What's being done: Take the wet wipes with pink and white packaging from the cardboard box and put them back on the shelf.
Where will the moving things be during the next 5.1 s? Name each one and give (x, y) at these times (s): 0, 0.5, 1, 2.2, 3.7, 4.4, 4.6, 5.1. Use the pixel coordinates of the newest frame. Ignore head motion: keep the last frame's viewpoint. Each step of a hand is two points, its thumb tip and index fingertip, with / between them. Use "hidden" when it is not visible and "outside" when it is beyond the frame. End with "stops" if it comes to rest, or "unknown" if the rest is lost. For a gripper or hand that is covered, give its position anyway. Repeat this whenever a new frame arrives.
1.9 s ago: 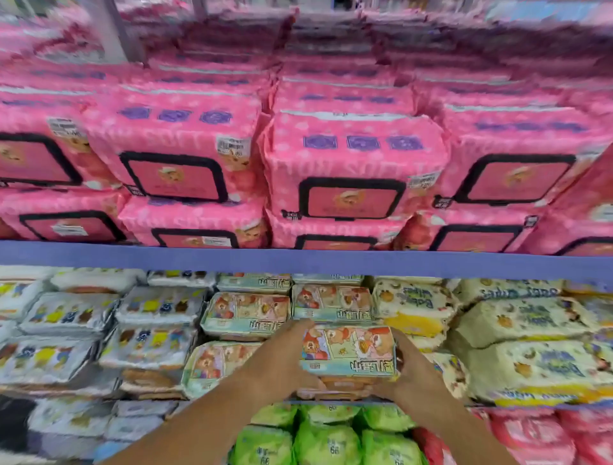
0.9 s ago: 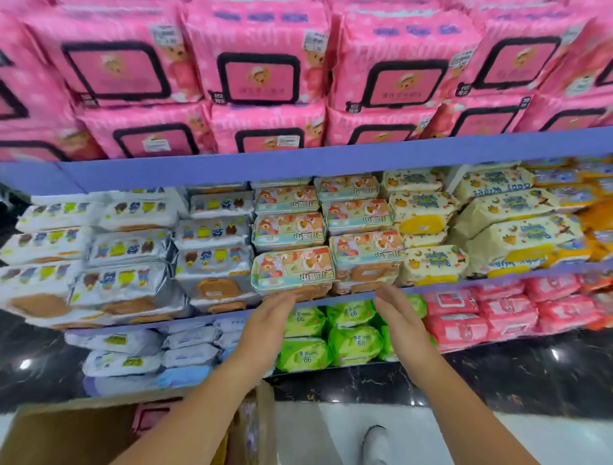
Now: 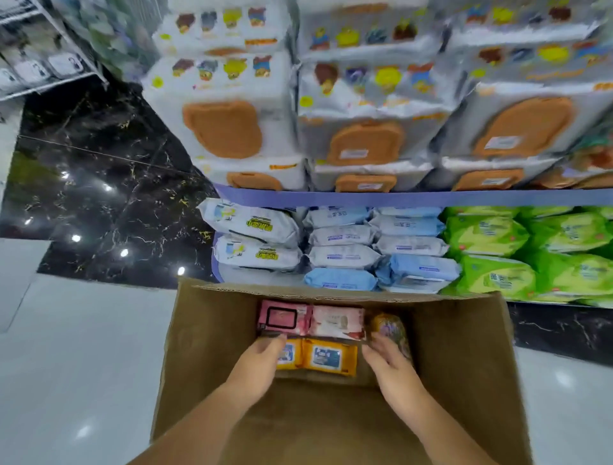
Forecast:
hot pink wipes pack with black-rimmed lid: (284, 318) (284, 317) (294, 318) (264, 341) hidden hidden hidden hidden
pale pink and white baby wipes pack: (337, 322) (337, 322) (344, 324) (373, 362) hidden hidden hidden hidden
left hand: (283, 334)/(284, 344) (284, 315)/(265, 318) (287, 323)/(281, 314) (251, 345)/(251, 336) unknown
right hand: (362, 343)/(368, 329) (332, 322)/(343, 320) (342, 327)/(346, 320) (377, 371)/(385, 355) unknown

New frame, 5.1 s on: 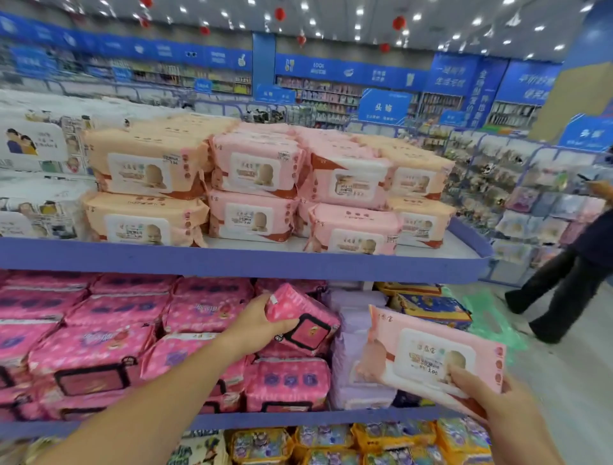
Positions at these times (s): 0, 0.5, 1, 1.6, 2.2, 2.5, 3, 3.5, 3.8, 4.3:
pale pink and white baby wipes pack: (433, 361) (409, 331) (376, 320) (364, 293) (280, 195) (252, 207) (254, 223) (245, 225) stops
left hand: (300, 323)/(285, 303) (279, 332)/(291, 292) (275, 330)/(276, 300) (340, 284)/(332, 259) (257, 202)/(248, 155) (229, 211)/(224, 171) (233, 233)/(229, 196) (183, 246)/(201, 227) (90, 396)/(114, 367) unknown
right hand: (443, 362)/(450, 355) (419, 340)/(420, 322) (383, 332)/(388, 313) (375, 288)/(387, 274) (288, 196)/(315, 157) (262, 215)/(283, 174) (263, 233)/(287, 205) (273, 256)/(283, 239) (217, 368)/(230, 336) outside

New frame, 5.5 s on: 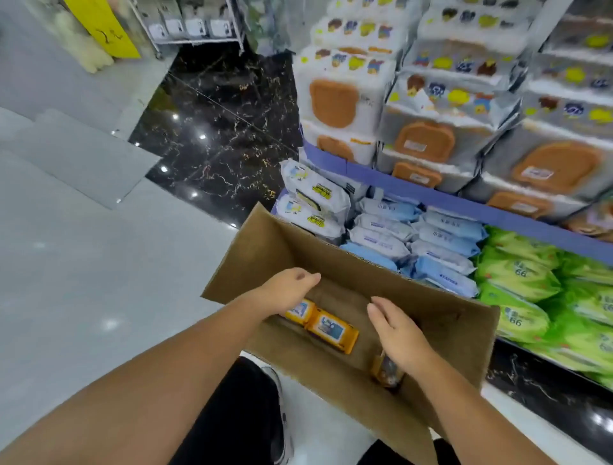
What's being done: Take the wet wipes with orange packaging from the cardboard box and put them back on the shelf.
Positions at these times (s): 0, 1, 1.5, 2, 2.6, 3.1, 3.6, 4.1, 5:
small orange wipes pack with blue lid: (298, 310) (294, 310) (293, 295) (224, 165) hidden hidden hidden hidden hidden
small orange wipes pack with blue lid: (332, 330) (331, 336) (350, 324) (452, 255) hidden hidden hidden hidden hidden
left hand: (322, 276)/(314, 283) (299, 316)/(299, 301) (304, 299)/(292, 295) (251, 134)/(256, 178) unknown
right hand: (371, 302)/(372, 293) (329, 336)/(337, 330) (349, 324)/(356, 320) (485, 292)/(455, 268) unknown

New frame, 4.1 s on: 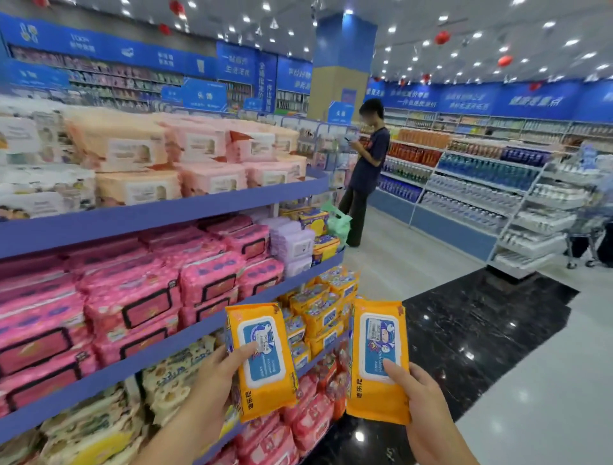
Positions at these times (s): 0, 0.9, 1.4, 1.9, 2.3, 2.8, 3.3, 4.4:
small orange wipes pack with blue lid: (262, 359) (347, 158) (246, 216) outside outside outside (317, 378) (279, 348)
small orange wipes pack with blue lid: (379, 360) (357, 169) (234, 206) (166, 390) outside (258, 432) (356, 360) (292, 346)
left hand: (262, 337)/(260, 330) (327, 155)/(313, 155) (152, 243)/(120, 254) outside outside outside (303, 376)/(292, 376) (274, 359)/(264, 352)
right hand: (383, 356)/(383, 352) (365, 170)/(356, 170) (244, 207)/(213, 215) (173, 384)/(151, 391) outside (271, 437)/(264, 423) (363, 365)/(356, 358) (303, 349)/(297, 332)

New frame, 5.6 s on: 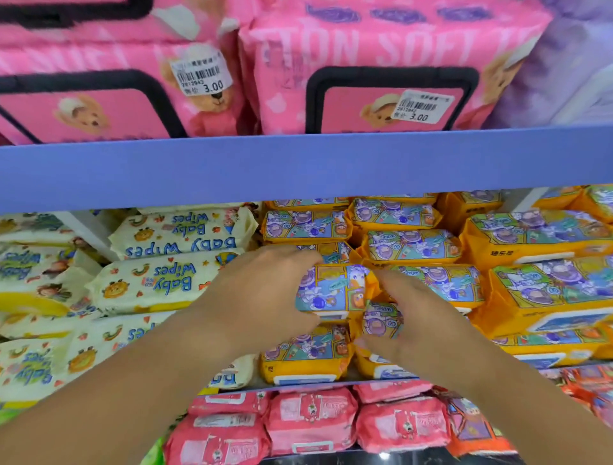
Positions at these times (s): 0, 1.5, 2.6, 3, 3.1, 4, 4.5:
small orange wipes pack with blue lid: (330, 290) (324, 303) (302, 315) stops
small orange wipes pack with blue lid: (381, 328) (391, 334) (405, 340) stops
left hand: (328, 308)/(326, 253) (328, 328)/(314, 272) unknown
right hand: (364, 364)/(354, 295) (387, 327)/(395, 304) unknown

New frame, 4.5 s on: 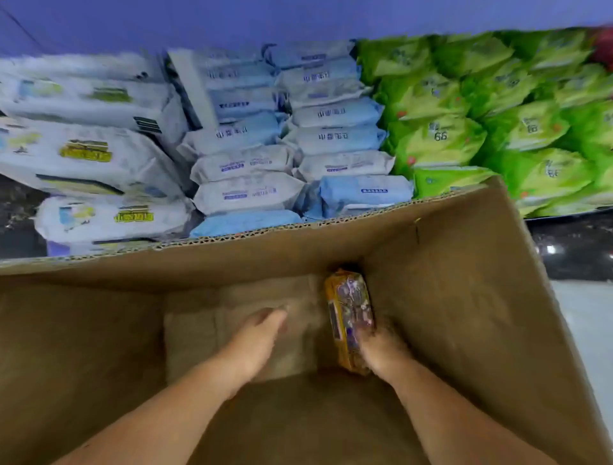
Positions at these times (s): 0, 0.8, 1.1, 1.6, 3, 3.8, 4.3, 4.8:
large orange wipes pack with blue lid: (349, 319) (327, 345) hidden hidden hidden hidden hidden outside
left hand: (286, 304)/(292, 321) (277, 311)/(271, 317) unknown
right hand: (352, 317)/(364, 323) (318, 355)/(322, 339) unknown

